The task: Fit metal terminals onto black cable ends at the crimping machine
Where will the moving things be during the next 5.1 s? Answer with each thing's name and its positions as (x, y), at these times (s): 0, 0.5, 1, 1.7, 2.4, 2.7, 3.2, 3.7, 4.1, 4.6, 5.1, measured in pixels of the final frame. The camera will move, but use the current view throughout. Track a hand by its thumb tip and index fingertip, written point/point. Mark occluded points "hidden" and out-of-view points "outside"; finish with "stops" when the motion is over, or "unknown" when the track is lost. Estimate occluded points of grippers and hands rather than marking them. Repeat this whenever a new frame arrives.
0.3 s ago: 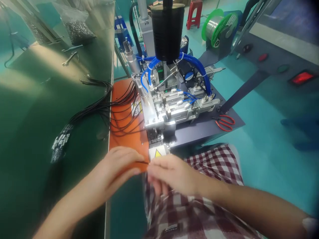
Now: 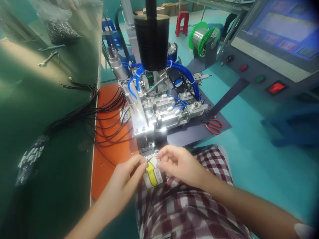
black cable with stripped end: (107, 160) (111, 153) stops
left hand: (147, 165)/(144, 176) (155, 157)/(155, 157) (153, 155)/(154, 152) (152, 152)/(149, 164) (154, 152)/(152, 156) (155, 153)/(153, 157) (156, 154)/(154, 158) (156, 153)/(155, 156) (155, 152)/(154, 155) (155, 153)/(152, 158) (155, 153)/(151, 159)
right hand: (155, 166)/(158, 162) (160, 160)/(162, 159) (154, 152)/(158, 155) (155, 160)/(158, 163) (158, 154)/(160, 155) (159, 153)/(160, 156) (161, 153)/(162, 159) (160, 153)/(161, 159) (158, 154)/(160, 157) (157, 154)/(159, 155) (152, 155)/(158, 156)

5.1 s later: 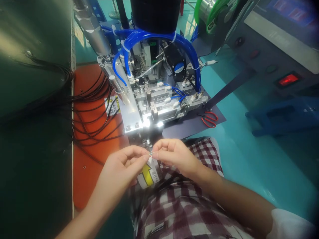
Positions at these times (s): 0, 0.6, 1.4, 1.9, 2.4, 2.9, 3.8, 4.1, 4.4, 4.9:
left hand: (152, 154)/(147, 160) (150, 155)/(145, 161) (146, 149)/(142, 157) (146, 149)/(143, 155) (148, 151)/(144, 158) (149, 154)/(145, 160) (148, 152)/(143, 158) (147, 149)/(142, 158) stops
right hand: (149, 158)/(155, 157) (150, 150)/(154, 151) (148, 150)/(151, 152) (148, 151)/(151, 153) (149, 152)/(152, 155) (147, 154)/(151, 153) (151, 153)/(155, 157) (149, 148)/(152, 153) (146, 153)/(150, 157) (145, 152)/(148, 154)

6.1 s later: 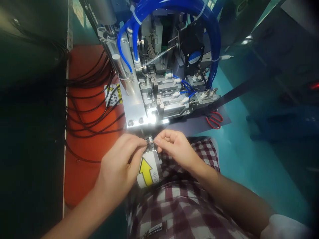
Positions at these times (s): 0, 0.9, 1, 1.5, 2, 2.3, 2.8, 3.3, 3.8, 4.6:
black cable with stripped end: (85, 159) (86, 156) (87, 156) (86, 155) stops
left hand: (141, 148)/(145, 149) (138, 148)/(146, 141) stops
right hand: (149, 140)/(158, 145) (149, 139)/(157, 143) (148, 139)/(157, 143) (151, 136)/(156, 142) (151, 138)/(156, 141) (151, 138)/(156, 141) (154, 138)/(156, 142) (153, 139)/(155, 141) (154, 139)/(156, 141) (153, 137)/(155, 138)

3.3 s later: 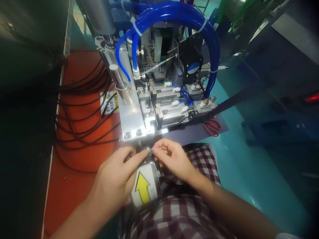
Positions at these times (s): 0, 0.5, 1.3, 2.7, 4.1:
right hand: (152, 151)/(154, 153) (153, 151)/(155, 152) (152, 148)/(154, 150) (148, 148)/(149, 151) (154, 142)/(157, 155)

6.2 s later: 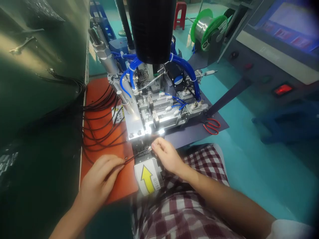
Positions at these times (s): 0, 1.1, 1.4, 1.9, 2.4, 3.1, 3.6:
left hand: (119, 167)/(123, 165) (115, 170)/(126, 156) (121, 179)/(126, 158) (123, 177)/(125, 158) (126, 175)/(129, 156) (125, 175)/(131, 156) (117, 180)/(118, 160)
right hand: (152, 145)/(156, 152) (169, 149)/(170, 159) (170, 149)/(171, 159) (152, 144)/(159, 153) (153, 145)/(159, 153) (153, 145)/(160, 153) (156, 144)/(159, 153)

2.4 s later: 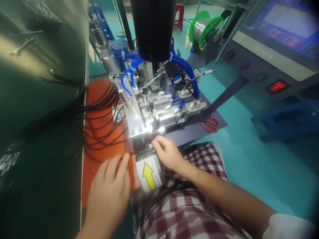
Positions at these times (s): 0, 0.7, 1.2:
left hand: (127, 171)/(130, 153) (127, 171)/(132, 153) (119, 177)/(120, 157)

